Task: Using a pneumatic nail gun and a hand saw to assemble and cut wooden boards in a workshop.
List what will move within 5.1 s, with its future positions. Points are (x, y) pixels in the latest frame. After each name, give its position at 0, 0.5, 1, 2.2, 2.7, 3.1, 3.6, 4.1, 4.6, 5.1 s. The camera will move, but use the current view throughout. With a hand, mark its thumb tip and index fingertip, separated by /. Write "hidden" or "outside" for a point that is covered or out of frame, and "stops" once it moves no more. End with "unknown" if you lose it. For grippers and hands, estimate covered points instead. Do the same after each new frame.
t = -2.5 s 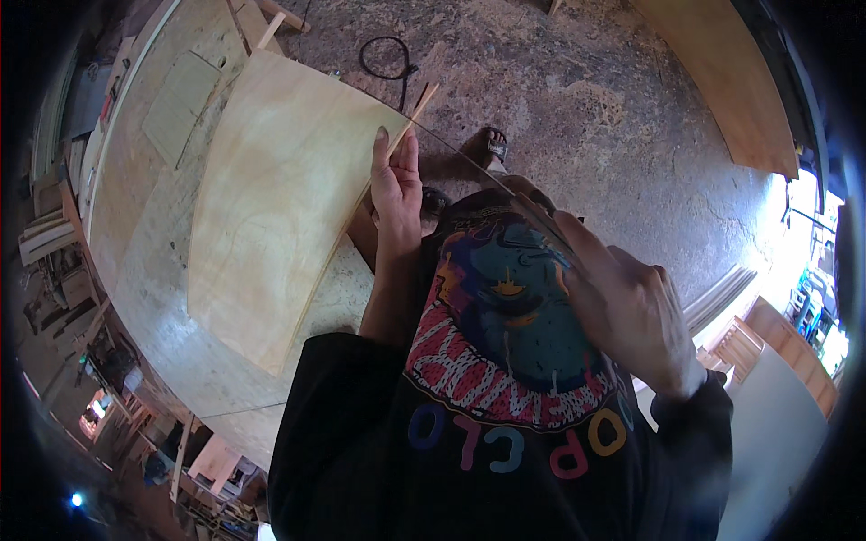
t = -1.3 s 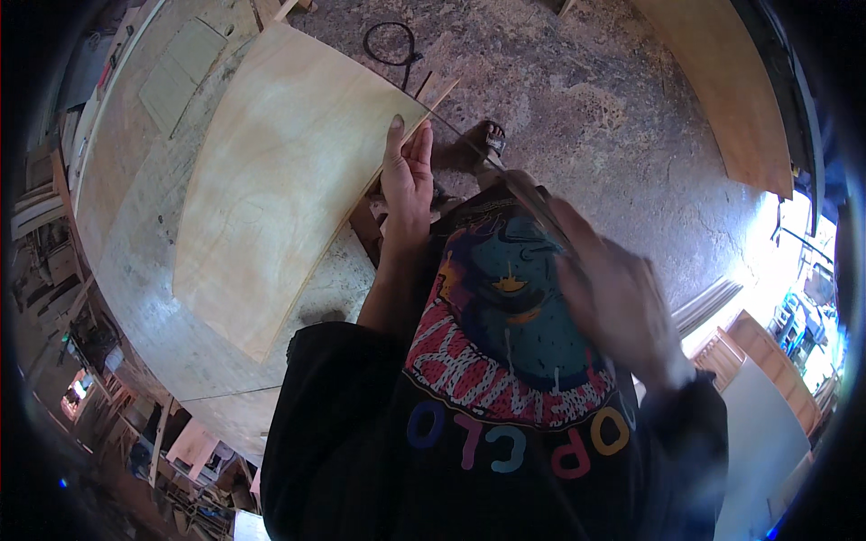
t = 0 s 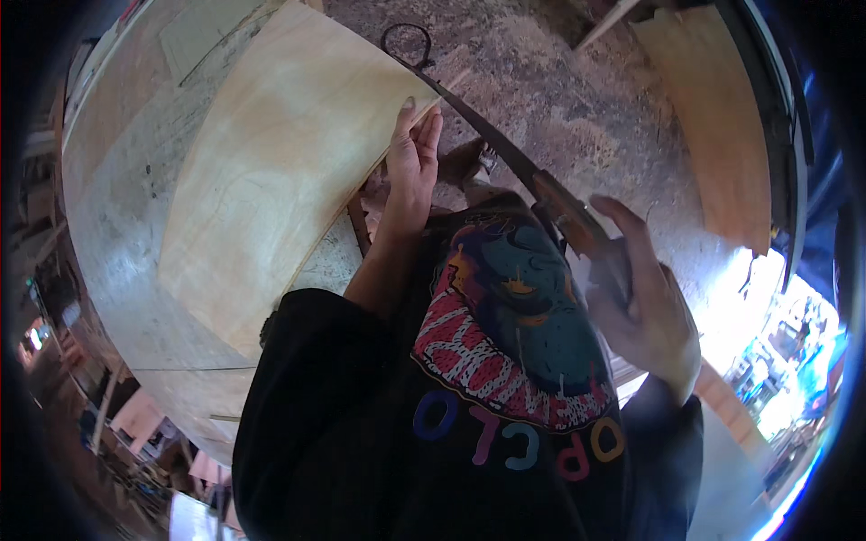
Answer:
hand saw with orange handle: (525, 169) (538, 202) (546, 205) (507, 225) (504, 226) (496, 225) (503, 226) (480, 177) (507, 196) (460, 162)
plywood panel with edge strips: (281, 169) (273, 187) (280, 163) (295, 168) (293, 159) (281, 149) (276, 155) (289, 152) (294, 157) (288, 170)
left hand: (407, 103)/(412, 103) (416, 126)/(426, 123) (231, 40)/(227, 36) (283, 28)/(263, 28) (280, 32)/(258, 30) (276, 32)/(256, 29) (275, 28)/(254, 31) (286, 29)/(262, 28) (290, 21)/(273, 27) (290, 23)/(272, 28)
right hand: (602, 280)/(605, 204) (628, 302)/(628, 239) (631, 309)/(640, 250) (580, 360)/(579, 299) (575, 364)/(579, 294) (561, 363)/(570, 290) (573, 372)/(573, 295) (577, 303)/(551, 217) (597, 324)/(579, 237) (545, 259)/(515, 191)

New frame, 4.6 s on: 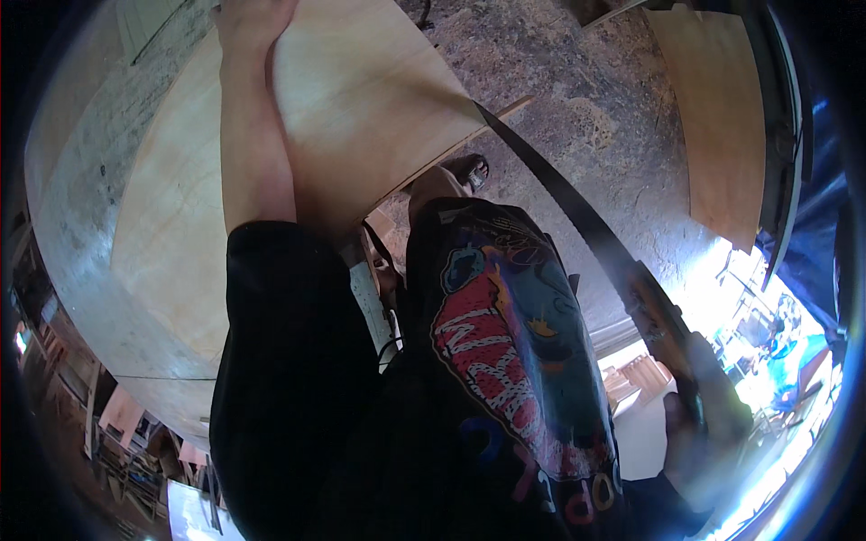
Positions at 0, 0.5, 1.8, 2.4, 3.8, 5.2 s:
hand saw with orange handle: (606, 246) (548, 189) (589, 223) (558, 185) (570, 221) (560, 181)
plywood panel with edge strips: (291, 135) (282, 152) (283, 161) (287, 158) (282, 164) (287, 149)
right hand: (673, 383)/(685, 321) (629, 312)/(616, 243) (682, 365)/(681, 292) (648, 305)/(645, 229) (648, 351)/(673, 281) (636, 320)/(652, 233)

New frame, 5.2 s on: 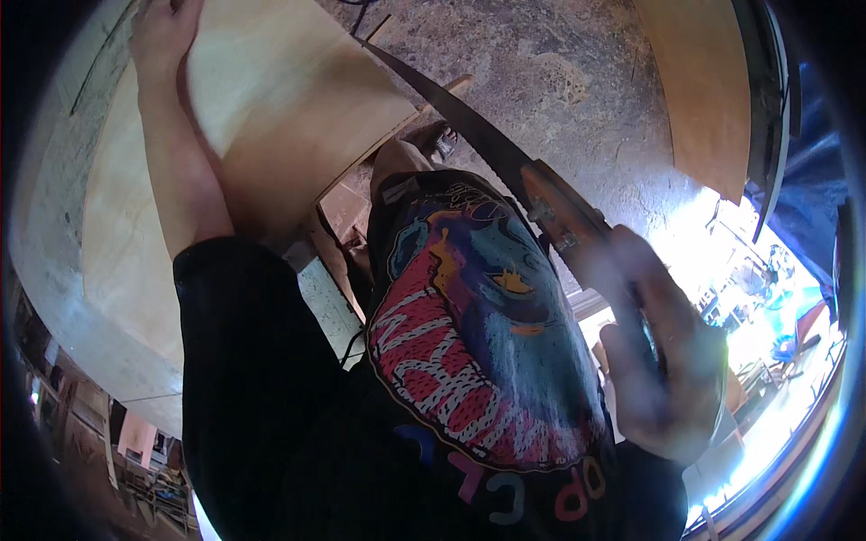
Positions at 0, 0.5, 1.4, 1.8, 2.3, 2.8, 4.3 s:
hand saw with orange handle: (514, 165) (516, 186) (535, 41) hidden hidden hidden hidden
plywood panel with edge strips: (237, 149) (198, 153) (59, 202) hidden hidden hidden hidden
left hand: outside (200, 38)/(185, 18) unknown
right hand: (611, 324)/(630, 230) (586, 340)/(609, 276) (592, 160)/(587, 141) (586, 147)/(626, 48) unknown

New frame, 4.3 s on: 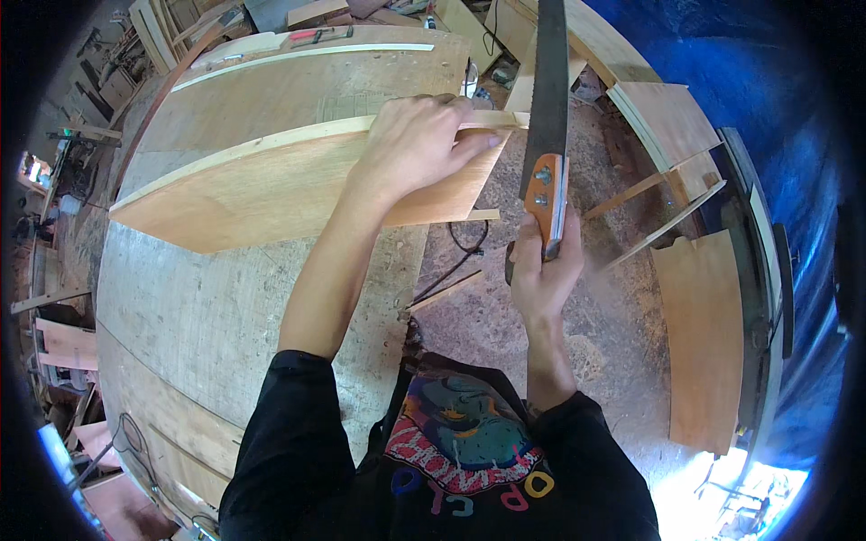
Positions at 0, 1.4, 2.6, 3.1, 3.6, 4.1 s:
hand saw with orange handle: (547, 135) (528, 143) (578, 245) (624, 249) (647, 313) (562, 298)
plywood panel with edge strips: (311, 187) (315, 187) (319, 232) (312, 226) (355, 239) (354, 250)
left hand: (494, 136)/(452, 132) (495, 131)/(453, 135) (506, 227)/(462, 215) (507, 216)/(449, 195) (500, 192)/(459, 185) (477, 201)/(458, 196)
right hand: (527, 221)/(542, 198) (509, 231)/(534, 198) (559, 344)/(574, 311) (590, 350)/(597, 325) (615, 388)/(619, 371) (547, 367)/(563, 350)

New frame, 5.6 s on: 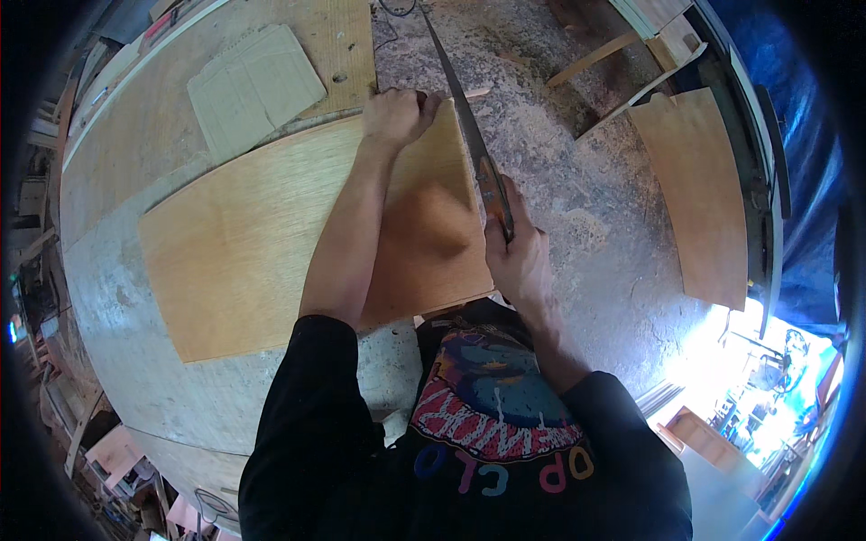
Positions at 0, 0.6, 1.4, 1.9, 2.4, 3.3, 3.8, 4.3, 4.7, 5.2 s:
hand saw with orange handle: (476, 146) (554, 179) (607, 237) (620, 263) (536, 255) (526, 266) (538, 286) (534, 274) (530, 280) (543, 301)
small wood strip offcut: (476, 92) (442, 69) (504, 39) hidden hidden hidden hidden hidden hidden hidden
left hand: (437, 97)/(419, 110) (445, 75)/(438, 83) (429, 88)/(414, 60) (458, 294)/(477, 250) (443, 179)/(426, 141) (460, 228)/(465, 225) (463, 226)/(466, 223) (489, 258)/(498, 264) (415, 59)/(400, 47) (408, 59)/(386, 51)
right hand: (496, 219)/(510, 176) (569, 273)/(581, 235) (608, 308)/(620, 278) (616, 322)/(632, 295) (565, 331)/(578, 290) (563, 339)/(571, 296) (575, 356)/(582, 309) (572, 342)/(580, 295) (559, 359)/(572, 310) (576, 389)/(589, 342)

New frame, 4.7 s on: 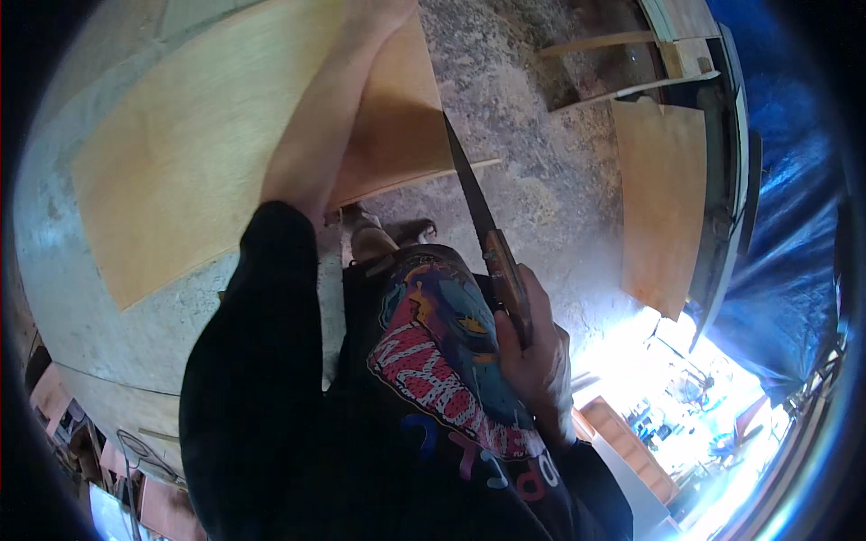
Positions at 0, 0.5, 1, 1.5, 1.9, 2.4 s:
hand saw with orange handle: (484, 223) (493, 251) (500, 262) (507, 280) (510, 275) (503, 247)
plywood panel with edge strips: (257, 135) (266, 141) (273, 132) stops
right hand: (502, 319)/(526, 267) (517, 358)/(540, 307) (531, 378)/(552, 319) (535, 397)/(560, 339) (548, 419)/(577, 361) (538, 386)/(567, 331)

